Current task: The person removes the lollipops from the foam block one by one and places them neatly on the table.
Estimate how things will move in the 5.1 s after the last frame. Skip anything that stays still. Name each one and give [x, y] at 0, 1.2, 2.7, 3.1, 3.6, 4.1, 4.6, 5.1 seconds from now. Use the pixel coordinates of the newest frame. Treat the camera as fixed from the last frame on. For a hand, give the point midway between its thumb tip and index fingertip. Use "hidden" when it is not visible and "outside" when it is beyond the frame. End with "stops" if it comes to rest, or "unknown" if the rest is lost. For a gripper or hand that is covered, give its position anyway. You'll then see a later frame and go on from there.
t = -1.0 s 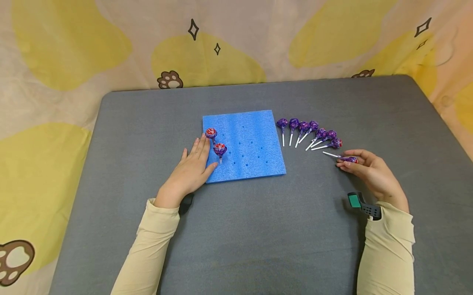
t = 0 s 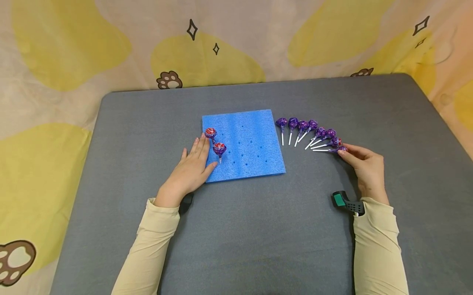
purple wrapped lollipop: [220, 151] [220, 151] [220, 151] [220, 151] [224, 151] [226, 149] [230, 146] [235, 149]
right hand: [338, 148] [340, 147] [232, 141] [214, 149] [218, 150] [220, 148] [224, 144] [230, 145]

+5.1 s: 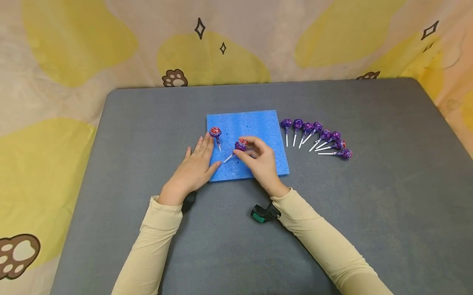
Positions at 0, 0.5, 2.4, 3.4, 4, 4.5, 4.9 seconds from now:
purple wrapped lollipop: [239, 148] [257, 149] [294, 144] stops
right hand: [235, 145] [254, 148] [293, 137] [288, 141] [293, 139] [296, 137] [292, 136]

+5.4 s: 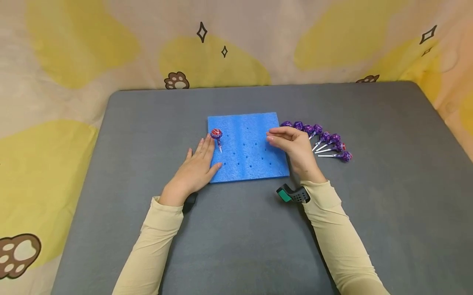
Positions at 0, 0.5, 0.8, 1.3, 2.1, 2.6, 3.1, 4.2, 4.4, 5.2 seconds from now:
purple wrapped lollipop: [217, 136] [217, 136] [217, 136] [217, 136] [219, 134] [225, 130] [239, 124] [253, 124] [259, 127] [280, 136]
right hand: [266, 135] [234, 132] [224, 132] [214, 135] [218, 132] [224, 128] [237, 122] [253, 122] [260, 126] [282, 133]

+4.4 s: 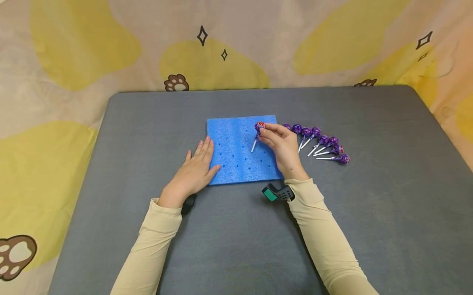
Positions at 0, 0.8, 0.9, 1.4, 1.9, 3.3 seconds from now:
purple wrapped lollipop: [259, 129] [280, 138] [283, 138] [292, 141] [301, 145] hidden
right hand: [259, 128] [281, 136] [284, 136] [294, 137] [301, 141] unknown

